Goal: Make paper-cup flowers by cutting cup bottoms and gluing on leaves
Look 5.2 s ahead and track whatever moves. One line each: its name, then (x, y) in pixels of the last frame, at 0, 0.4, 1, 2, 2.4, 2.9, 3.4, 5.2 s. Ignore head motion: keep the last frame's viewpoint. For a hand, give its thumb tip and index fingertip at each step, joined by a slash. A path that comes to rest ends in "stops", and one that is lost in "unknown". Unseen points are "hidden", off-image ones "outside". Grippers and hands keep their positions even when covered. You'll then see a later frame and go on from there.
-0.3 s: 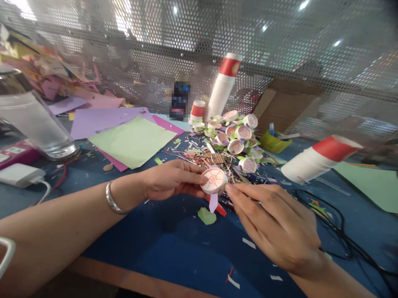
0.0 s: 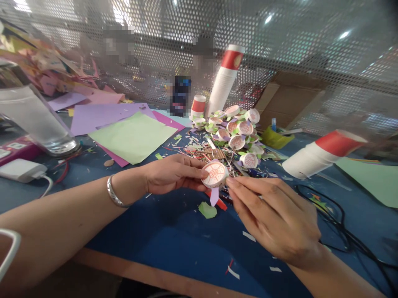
paper cup bottom with red pattern and paper tabs: (215, 174) (203, 158) (205, 163) (206, 173) (209, 186) (210, 191) (213, 190) (221, 184)
green paper leaf: hidden hidden (211, 209) (229, 198) (226, 194) (224, 196) (226, 194) hidden
left hand: (214, 176)/(217, 176) (200, 156)/(199, 154) (205, 160)/(206, 158) (207, 168)/(209, 166) (212, 179)/(215, 177) (215, 184)/(217, 181) (220, 185)/(219, 182) unknown
right hand: (234, 192)/(231, 182) (220, 200)/(215, 198) (213, 208)/(211, 209) (232, 196)/(233, 198) (226, 191)/(231, 195) (224, 193)/(230, 198) (227, 192)/(231, 193) (229, 184)/(228, 187)

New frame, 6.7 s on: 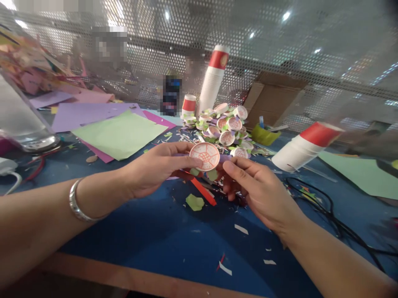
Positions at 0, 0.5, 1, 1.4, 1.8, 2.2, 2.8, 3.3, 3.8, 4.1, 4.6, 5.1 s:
paper cup bottom with red pattern and paper tabs: (205, 156) (210, 166) (196, 160) (194, 157) (194, 155) (197, 157) (198, 159) (199, 156) (197, 158) (198, 162) (198, 165) (198, 167)
blue hot glue gun: hidden hidden (274, 185) (274, 185) (275, 185) (281, 177) (299, 145) (290, 145) (280, 154) (283, 154) (279, 157) (278, 157)
left hand: (210, 163)/(213, 158) (211, 165)/(207, 159) (202, 156)/(198, 157) (201, 156)/(202, 153) (203, 151)/(200, 156) (205, 155)/(201, 157) (206, 160)/(193, 160) (207, 155)/(198, 161) (204, 160)/(197, 161) (203, 167)/(195, 159) (204, 170)/(193, 162) (207, 171)/(194, 163)
right hand: (221, 162)/(217, 173) (216, 167)/(214, 173) (254, 162)/(257, 167) (265, 174)/(269, 176) (265, 181)/(271, 181) (268, 174)/(280, 181) (282, 153)/(296, 161) (269, 153)/(274, 164) (257, 169)/(259, 183) (257, 169)/(260, 186) (254, 172)/(262, 195) (252, 173)/(260, 192)

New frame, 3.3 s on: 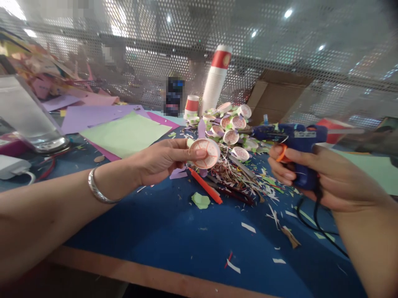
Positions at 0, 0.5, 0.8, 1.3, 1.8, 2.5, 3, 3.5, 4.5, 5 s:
paper cup bottom with red pattern and paper tabs: (205, 153) (203, 156) (204, 160) (204, 162) (204, 164) (203, 164) (203, 164) (207, 160) (201, 148) (202, 149)
blue hot glue gun: (297, 141) (288, 149) (291, 150) (286, 153) stops
left hand: (213, 152)/(204, 158) (210, 157)/(203, 158) (209, 164)/(201, 157) (210, 167)/(199, 160) (214, 168)/(199, 161) (211, 168)/(198, 160) (209, 169)/(198, 161) (211, 164)/(198, 155) (207, 148)/(205, 150) (206, 150)/(207, 150)
right hand: (275, 149)/(281, 161) (264, 166)/(266, 180) (264, 166)/(266, 184) (260, 169)/(269, 192) (259, 169)/(267, 189) (257, 170)/(269, 191) (259, 169)/(271, 191) (259, 167)/(274, 184) (258, 167)/(273, 190) (258, 165)/(272, 187)

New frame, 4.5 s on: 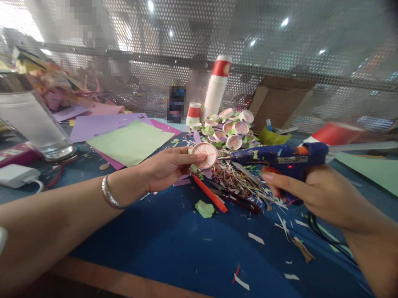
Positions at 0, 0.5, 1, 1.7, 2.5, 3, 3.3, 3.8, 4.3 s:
blue hot glue gun: (290, 158) (290, 158) (290, 158) (288, 156) (277, 166) (277, 178) (277, 189) stops
left hand: (209, 155)/(208, 157) (208, 157)/(209, 157) (208, 158)/(209, 158) (212, 159)/(209, 160) (207, 148)/(202, 155) (203, 162)/(203, 158) (204, 160)/(203, 156) (203, 161)/(200, 157) (202, 158)/(202, 157)
right hand: (263, 174)/(280, 198) (263, 172)/(279, 195) (264, 172)/(280, 195) (265, 170)/(281, 191) (258, 170)/(283, 190) (235, 180)/(239, 186) (203, 208)/(207, 205) (206, 205)/(210, 211) (210, 204)/(207, 210)

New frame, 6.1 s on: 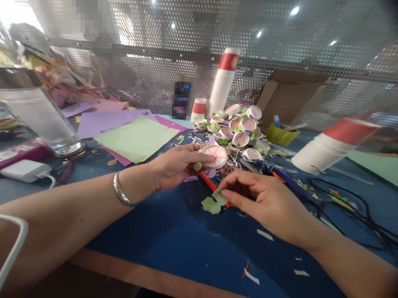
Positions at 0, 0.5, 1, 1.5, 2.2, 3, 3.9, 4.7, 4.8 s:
paper cup bottom with red pattern and paper tabs: (214, 156) (215, 155) (218, 159) (220, 164) (218, 161) (210, 151) (211, 160) (215, 188) (216, 190)
green paper leaf: (219, 198) (231, 185) (234, 179) (233, 181) (230, 172) (222, 161) (222, 172) hidden hidden
green paper leaf: hidden hidden hidden hidden hidden (213, 208) (235, 199) stops
left hand: (218, 160)/(214, 156) (218, 159)/(218, 153) (223, 164)/(219, 157) (224, 169)/(220, 158) (220, 165)/(218, 157) (212, 157)/(209, 149) (210, 166)/(208, 155) (225, 186)/(225, 177) (223, 189)/(225, 179)
right hand: (220, 191)/(219, 197) (227, 177)/(230, 183) (230, 173)/(234, 174) (229, 177)/(236, 174) (231, 174)/(238, 173) (215, 201)/(208, 201) (237, 199)/(241, 204) (229, 199)/(243, 193) (228, 201)/(244, 194)

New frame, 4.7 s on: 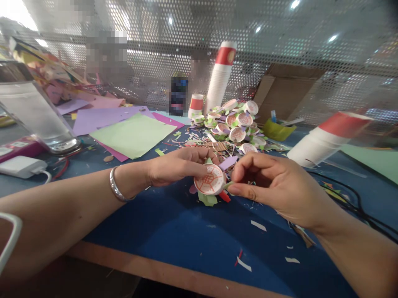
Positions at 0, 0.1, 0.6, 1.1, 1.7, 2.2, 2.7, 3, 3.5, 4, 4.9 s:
paper cup bottom with red pattern and paper tabs: (210, 180) (210, 181) (210, 181) (210, 178) (211, 180) (210, 182) (214, 176) (211, 166) (211, 171) (211, 173) (211, 162)
green paper leaf: (228, 186) (227, 187) (226, 187) (227, 184) (226, 186) (225, 188) (220, 198) (218, 185) (216, 190) (215, 192) (222, 177)
left hand: (218, 178)/(219, 169) (217, 180)/(219, 171) (217, 182)/(218, 173) (220, 178)/(222, 165) (222, 179)/(223, 164) (221, 180)/(223, 165) (212, 179)/(220, 159) (207, 169)/(217, 156) (211, 171)/(216, 156) (216, 170)/(218, 155) (211, 168)/(215, 156)
right hand: (223, 190)/(236, 184) (221, 191)/(237, 185) (221, 192)/(247, 184) (224, 188)/(246, 177) (223, 192)/(239, 178) (221, 191)/(225, 178) (227, 178)/(233, 171) (228, 176)/(235, 165) (222, 182)/(221, 179) (222, 184)/(220, 184) (234, 170)/(230, 171)

